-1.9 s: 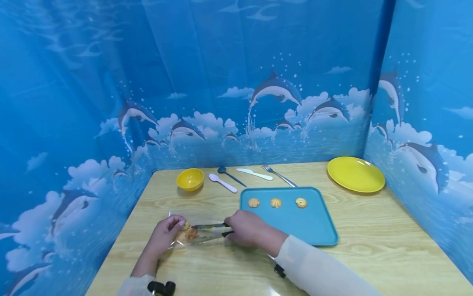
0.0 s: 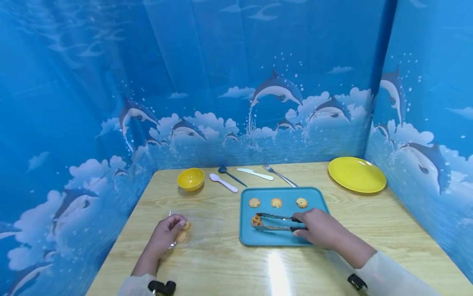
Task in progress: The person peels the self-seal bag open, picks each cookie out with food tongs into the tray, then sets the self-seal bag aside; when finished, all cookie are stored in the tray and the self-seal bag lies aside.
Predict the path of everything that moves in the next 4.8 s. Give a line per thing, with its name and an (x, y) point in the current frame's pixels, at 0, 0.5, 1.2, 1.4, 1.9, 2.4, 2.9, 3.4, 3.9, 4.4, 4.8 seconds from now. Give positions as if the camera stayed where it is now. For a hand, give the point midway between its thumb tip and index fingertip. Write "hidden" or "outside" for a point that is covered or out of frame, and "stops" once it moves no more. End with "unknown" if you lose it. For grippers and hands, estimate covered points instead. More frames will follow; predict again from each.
metal food tongs with black handles: (284, 223) (276, 221) (221, 223) (216, 223) (210, 224) (207, 223) (219, 223) (229, 223) (266, 223) (304, 226) (308, 226)
pale yellow cookie with dark specks: (187, 225) (187, 225) (187, 225) (187, 225) (187, 225) (187, 223) (196, 222) (205, 222) (239, 219) (275, 219) (279, 219)
right hand: (292, 227) (284, 225) (232, 231) (226, 231) (219, 231) (217, 229) (228, 229) (238, 229) (274, 225) (313, 232) (316, 232)

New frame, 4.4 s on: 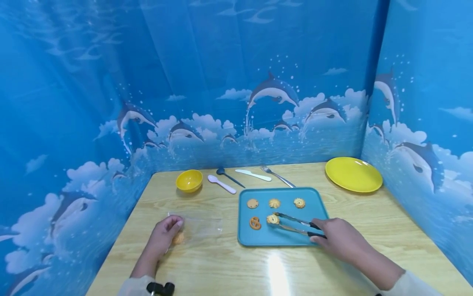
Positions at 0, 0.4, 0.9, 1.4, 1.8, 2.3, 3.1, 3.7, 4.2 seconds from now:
metal food tongs with black handles: (302, 226) (305, 226) (292, 224) (254, 221) (224, 228) (209, 230) (203, 232) (217, 227) (243, 224)
plain golden cookie: (179, 238) (179, 238) (179, 238) (179, 238) (179, 238) (179, 238) (178, 238) (192, 232) (217, 226)
right hand: (310, 231) (313, 231) (301, 229) (262, 226) (233, 231) (218, 235) (212, 236) (225, 232) (251, 225)

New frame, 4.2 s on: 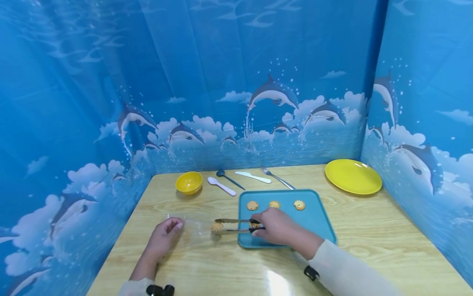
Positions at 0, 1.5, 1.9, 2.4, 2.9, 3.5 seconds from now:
metal food tongs with black handles: (243, 226) (336, 228) (336, 228) (350, 216) (368, 218) (367, 225)
plain golden cookie: (217, 228) (305, 220) stops
right hand: (251, 227) (345, 237) (345, 237) (354, 226) (374, 231) (377, 238)

